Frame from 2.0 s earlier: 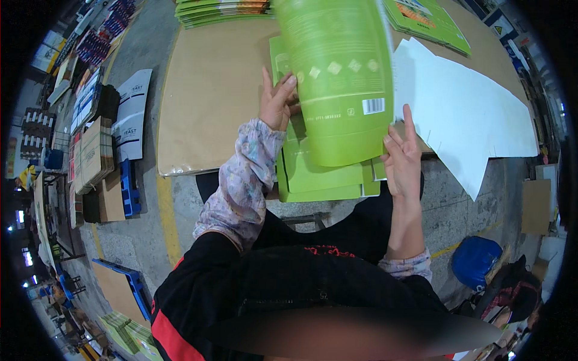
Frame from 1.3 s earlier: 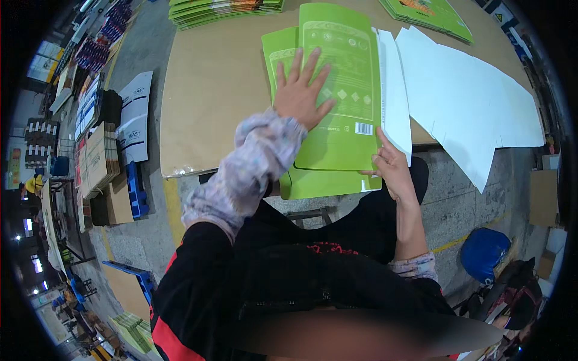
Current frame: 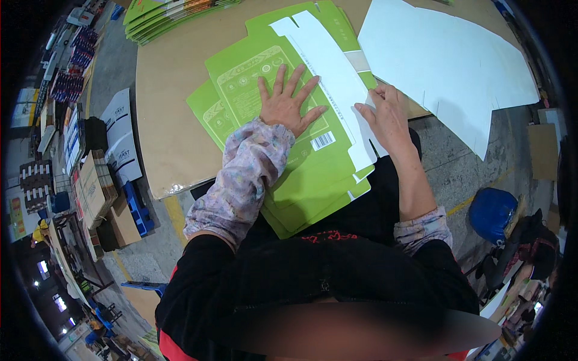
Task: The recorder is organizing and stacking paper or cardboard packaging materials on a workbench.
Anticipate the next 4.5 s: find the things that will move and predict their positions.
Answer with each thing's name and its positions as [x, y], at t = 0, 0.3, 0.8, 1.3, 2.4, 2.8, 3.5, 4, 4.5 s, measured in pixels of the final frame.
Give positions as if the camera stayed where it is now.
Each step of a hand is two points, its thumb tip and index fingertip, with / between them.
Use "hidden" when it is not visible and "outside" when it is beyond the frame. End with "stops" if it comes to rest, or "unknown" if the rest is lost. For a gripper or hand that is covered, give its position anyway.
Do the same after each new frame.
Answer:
green and white carton blank: [215, 113] [215, 113] [215, 113] [215, 113] [307, 215] [322, 189] [322, 205] [308, 221] [300, 224]
green and white carton blank: [294, 113] [292, 111] [289, 115] [295, 113] [282, 102] [314, 84] [310, 95] [294, 109] [261, 107]
green and white carton blank: [433, 68] [433, 68] [433, 68] [433, 68] [433, 68] [433, 68] [433, 68] [417, 58] [412, 60]
right hand: [363, 106]/[374, 91] [371, 95]/[363, 82] [319, 134]/[331, 92] [343, 173]/[351, 132] [347, 93]/[351, 69] [368, 80]/[377, 64] [362, 87]/[367, 70] [370, 78]/[374, 57] [366, 72]/[372, 49]

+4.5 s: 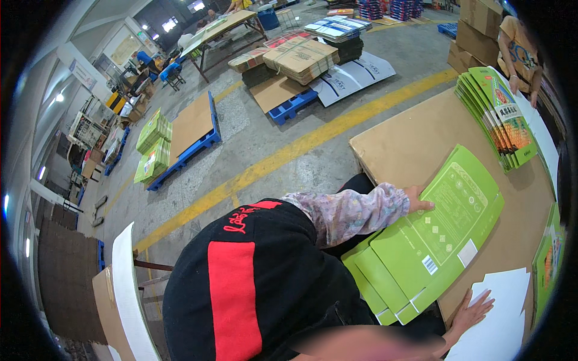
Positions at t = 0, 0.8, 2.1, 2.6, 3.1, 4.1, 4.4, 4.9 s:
green and white carton blank: [443, 226] [441, 223] [437, 220] [389, 271] stops
green and white carton blank: [492, 320] [494, 332] [481, 261] [485, 250] [457, 251] [446, 222] [441, 217] [440, 221]
left hand: [431, 207]/[429, 195] [427, 202]/[427, 193] [438, 200]/[440, 174] [442, 200]/[444, 180] [449, 240]/[465, 224] [437, 241]/[453, 234] [441, 241]/[459, 232] [467, 217]/[478, 199]
right hand: [473, 293]/[490, 291] [461, 305]/[482, 299] [458, 310]/[473, 298] [442, 324]/[449, 313] [430, 309]/[436, 300] [474, 264]/[479, 263] [441, 251]/[464, 241] [403, 297]/[435, 281]

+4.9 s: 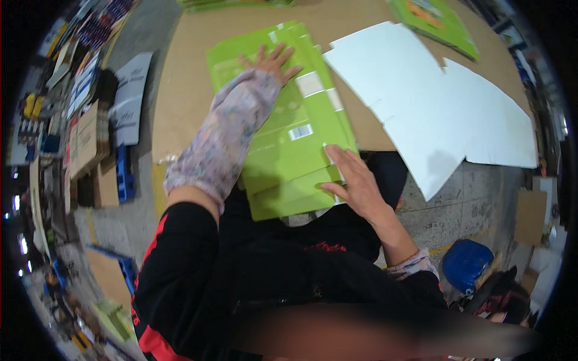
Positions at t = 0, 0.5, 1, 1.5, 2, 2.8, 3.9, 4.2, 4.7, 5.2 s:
green and white carton blank: [406, 99] [406, 99] [432, 121] [430, 117] [435, 120] [302, 68] [285, 103] [272, 108] [277, 118] [288, 113]
right hand: [329, 187]/[333, 147] [431, 166]/[430, 146] [378, 159]/[395, 125] [385, 149]/[394, 132] [380, 136]/[393, 138] [363, 122]/[353, 112] [348, 92]/[354, 85] [310, 118]/[326, 85] [296, 185]/[310, 146] [396, 164]/[406, 140]

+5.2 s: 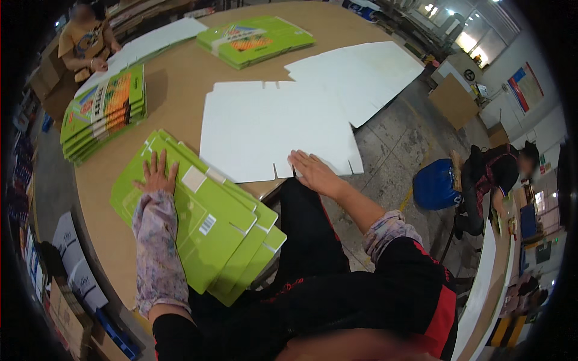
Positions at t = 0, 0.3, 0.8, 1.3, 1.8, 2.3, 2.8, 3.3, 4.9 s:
green and white carton blank: [275, 126] [298, 123] [312, 114] [162, 184] [181, 204] [194, 201] [180, 212] [181, 219] hidden
green and white carton blank: hidden hidden hidden [357, 75] [357, 75] [357, 75] [357, 75] [357, 75] [154, 206]
right hand: [301, 179]/[293, 156] [330, 161]/[323, 146] [313, 137]/[311, 126] [229, 212]/[214, 205] [215, 245]/[207, 242] [221, 163]/[221, 157] [207, 234]/[199, 197] [321, 137]/[318, 119] [239, 195]/[224, 173]

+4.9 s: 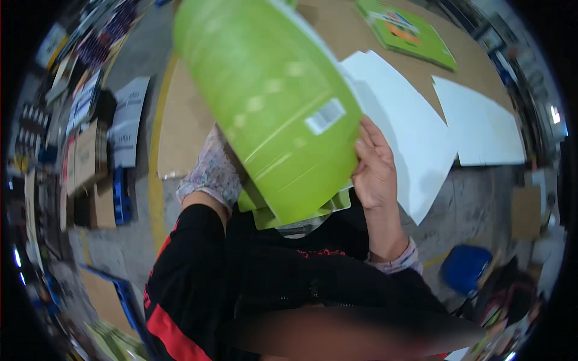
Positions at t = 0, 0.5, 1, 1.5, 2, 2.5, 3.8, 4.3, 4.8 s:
green and white carton blank: [271, 104] [247, 109] [264, 118] [279, 127] [279, 126] [269, 135] [283, 136] [272, 133] [279, 134]
green and white carton blank: [406, 131] [406, 131] [406, 131] [406, 131] [406, 131] [406, 131] [406, 131] [406, 131] [393, 127]
left hand: [256, 79]/[257, 75] [190, 82]/[181, 78] [219, 100]/[217, 97] [302, 121]/[294, 95] [301, 121]/[295, 96] [300, 113]/[301, 93] [306, 78]/[282, 47] [299, 82]/[282, 58] [309, 110]/[307, 87]
right hand: [358, 144]/[354, 119] [312, 155]/[322, 126] [306, 161]/[310, 134] [332, 144]/[337, 127] [327, 111]/[325, 101] [288, 158]/[299, 124] [322, 128]/[318, 111] [302, 150]/[317, 114] [370, 188]/[382, 152]

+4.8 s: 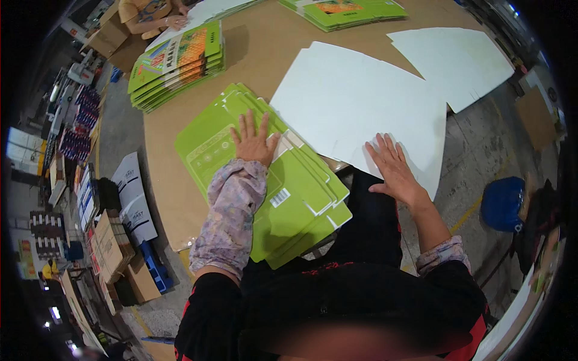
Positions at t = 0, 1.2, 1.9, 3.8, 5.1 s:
green and white carton blank: [366, 113] [405, 100] [405, 69] [257, 163] [251, 171]
right hand: [369, 186]/[364, 145] [386, 164]/[401, 130] [433, 104]/[435, 113] [305, 195]/[309, 198] [318, 223]/[314, 186]

